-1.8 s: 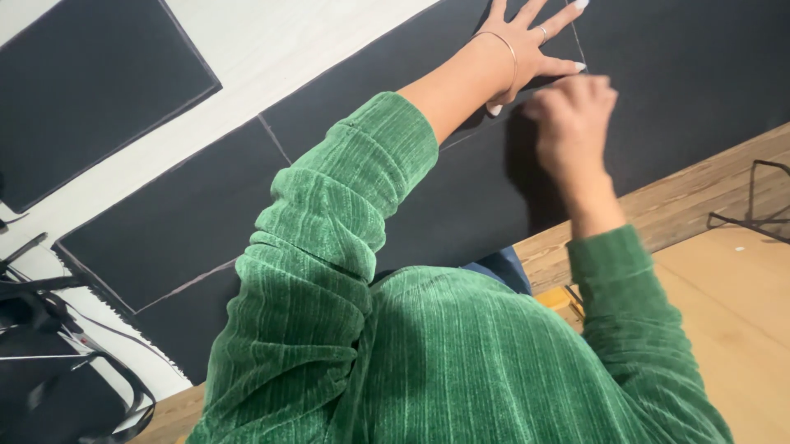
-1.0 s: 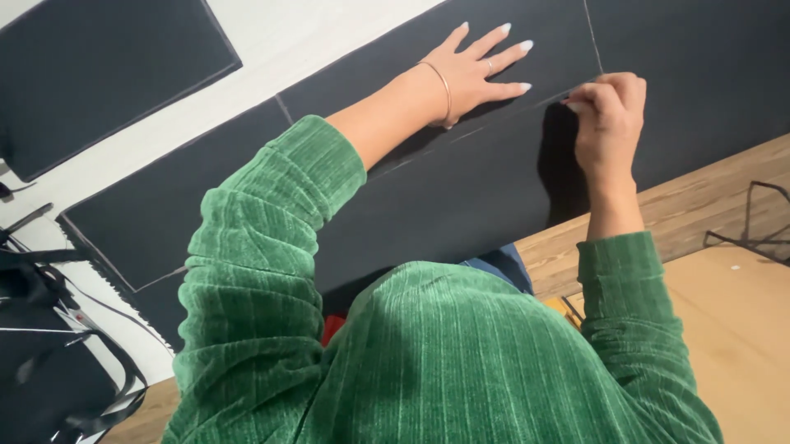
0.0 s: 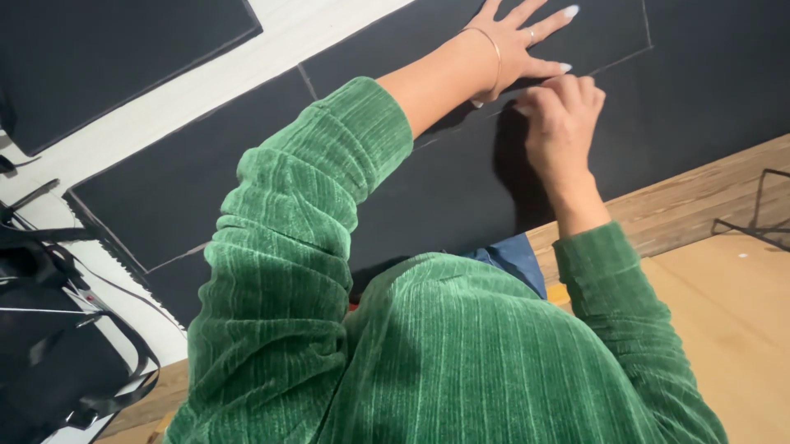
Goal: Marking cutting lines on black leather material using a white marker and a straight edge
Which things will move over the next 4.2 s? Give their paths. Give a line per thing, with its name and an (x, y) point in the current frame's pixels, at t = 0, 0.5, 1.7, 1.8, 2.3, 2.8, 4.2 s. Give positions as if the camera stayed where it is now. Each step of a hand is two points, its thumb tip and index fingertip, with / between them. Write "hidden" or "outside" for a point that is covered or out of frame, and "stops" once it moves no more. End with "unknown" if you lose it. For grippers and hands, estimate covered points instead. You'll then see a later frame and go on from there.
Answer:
red tailor's chalk: (515, 106) (570, 102) (491, 133) (491, 128) (463, 130) (410, 155) (373, 170)
left hand: (473, 96)/(566, 70) (468, 97)/(566, 68) (419, 109)/(483, 89) (400, 129)/(459, 98) (377, 147)/(444, 114) (379, 140)/(444, 113) (348, 158)/(410, 136)
right hand: (528, 94)/(522, 100) (579, 103)/(573, 99) (505, 128)/(499, 130) (502, 121)/(495, 125) (474, 125)/(472, 127) (420, 148)/(419, 151) (378, 161)/(377, 165)

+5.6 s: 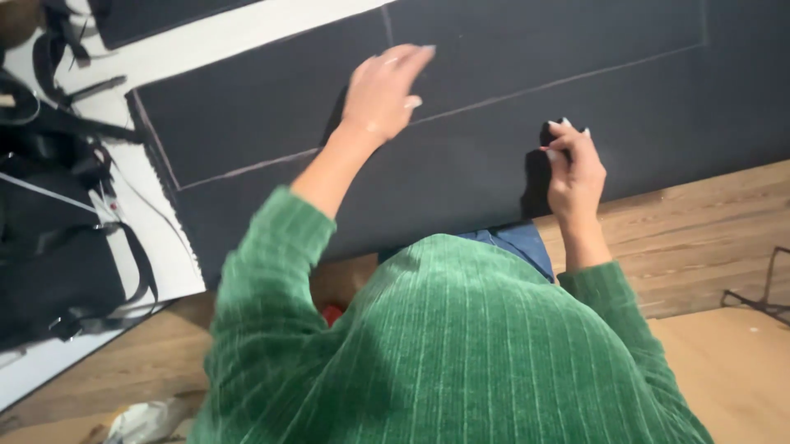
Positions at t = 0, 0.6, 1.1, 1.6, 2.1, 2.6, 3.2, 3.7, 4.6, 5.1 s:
black rectangular leather template: (549, 35) (546, 23) (476, 60) outside outside outside outside outside outside outside
red tailor's chalk: (544, 148) (641, 99) hidden hidden hidden hidden outside stops
left hand: (414, 102)/(428, 52) (478, 74)/(454, 39) (407, 77)/(361, 63) (659, 16)/outside outside outside (753, 15)/outside (708, 9)/outside (693, 3)/outside (689, 5)/outside
right hand: (554, 151)/(552, 149) (660, 93)/(657, 94) outside outside outside outside outside outside outside outside

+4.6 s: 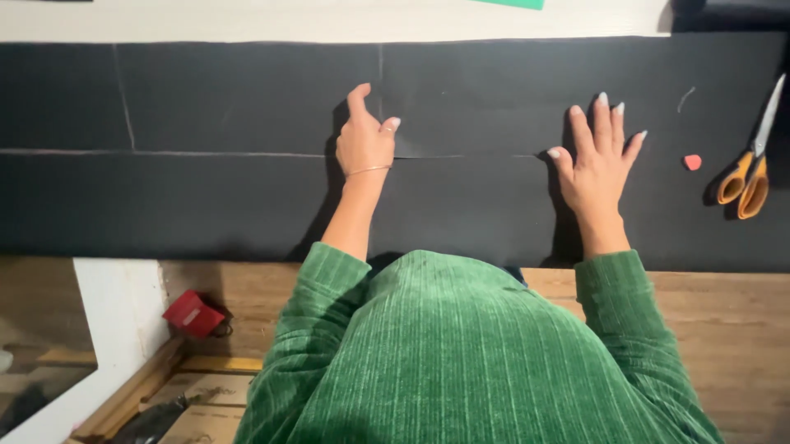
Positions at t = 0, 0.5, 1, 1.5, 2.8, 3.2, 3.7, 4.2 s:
left hand: (390, 122)/(366, 90) (387, 122)/(362, 89) (388, 122)/(357, 82) stops
right hand: (549, 150)/(575, 109) (551, 143)/(575, 106) (554, 137)/(577, 103) (556, 138)/(579, 102) (611, 161)/(606, 166) (613, 158)/(606, 161) (610, 161)/(622, 147) (609, 161)/(617, 150)

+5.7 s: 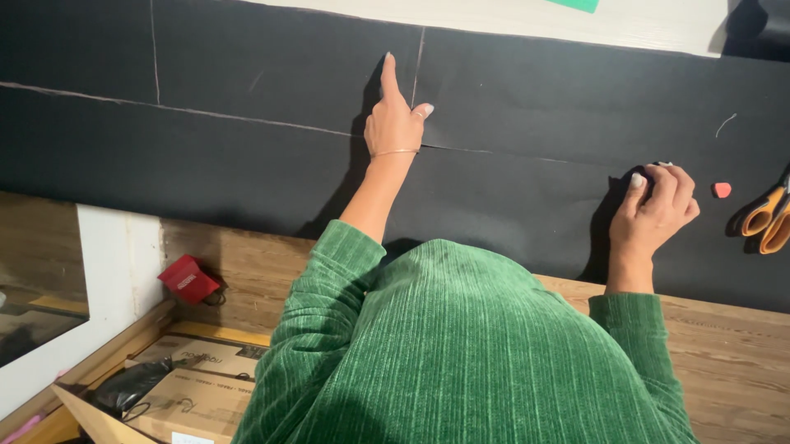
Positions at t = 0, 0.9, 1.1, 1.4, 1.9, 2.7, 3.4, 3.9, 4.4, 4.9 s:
red tailor's chalk: (722, 190) (722, 190) (722, 190) (722, 190) (722, 190) (722, 190) (729, 189) (696, 181) (689, 175) (687, 175)
left hand: (423, 109)/(385, 58) (426, 102)/(437, 72) (427, 103)/(438, 75) (422, 102)/(441, 76) (419, 107)/(441, 78) (526, 97)/(555, 67) (679, 150)/(706, 101) (677, 163)/(718, 88) (677, 170)/(719, 83) (677, 170)/(720, 82)
right hand: (642, 176)/(647, 167) (641, 178)/(638, 172) (644, 177)/(642, 172) (649, 177)/(648, 171) (646, 177)/(647, 172) (650, 176)/(651, 170) (755, 195)/(773, 182) (707, 183)/(718, 191) (706, 178)/(708, 173) (706, 175)/(707, 170)

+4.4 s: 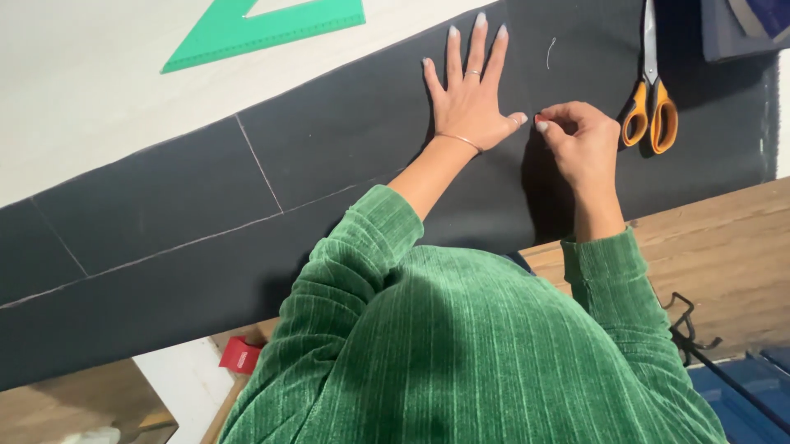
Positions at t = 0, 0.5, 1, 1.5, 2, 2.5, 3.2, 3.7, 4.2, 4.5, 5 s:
red tailor's chalk: (539, 118) (537, 119) (525, 77) outside (566, 128) (583, 141) (536, 127) (534, 128) (537, 128) (537, 130) (516, 133)
left hand: (524, 120)/(503, 32) (524, 121)/(503, 31) (525, 112)/(494, 29) (524, 122)/(495, 28) (526, 122)/(510, 31) (506, 118)/(534, 70) (471, 125)/(513, 125) (474, 127)/(514, 126) (485, 129)/(515, 114) stops
right hand: (542, 124)/(541, 119) (541, 121)/(540, 116) (533, 78)/(530, 74) outside (567, 124)/(574, 110) (585, 146)/(588, 146) (544, 135)/(541, 128) (541, 136)/(535, 129) (544, 130)/(544, 122) (540, 127)/(542, 133) (515, 133)/(518, 136)

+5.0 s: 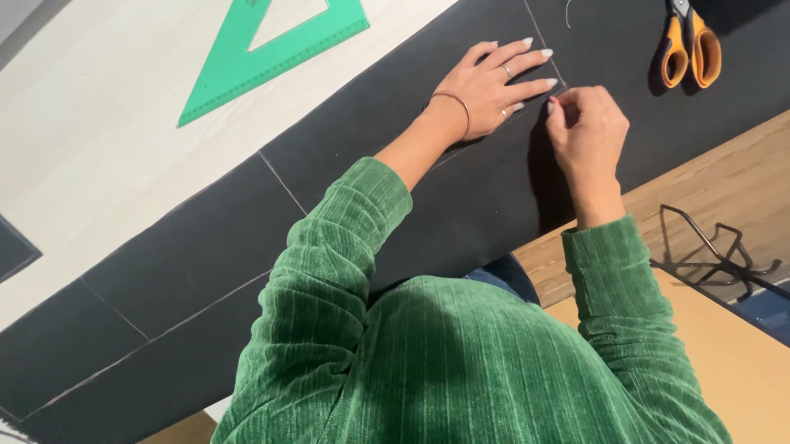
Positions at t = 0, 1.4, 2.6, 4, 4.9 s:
red tailor's chalk: (552, 101) (569, 89) (544, 113) (549, 106) (495, 130)
left hand: (514, 103)/(548, 83) (511, 99)/(547, 84) (459, 143)/(482, 128) (469, 118)/(499, 108) (463, 115)/(514, 106)
right hand: (556, 102)/(560, 104) (582, 81)/(579, 80) (553, 117)/(543, 111) (564, 104)/(556, 105) (501, 117)/(502, 126)

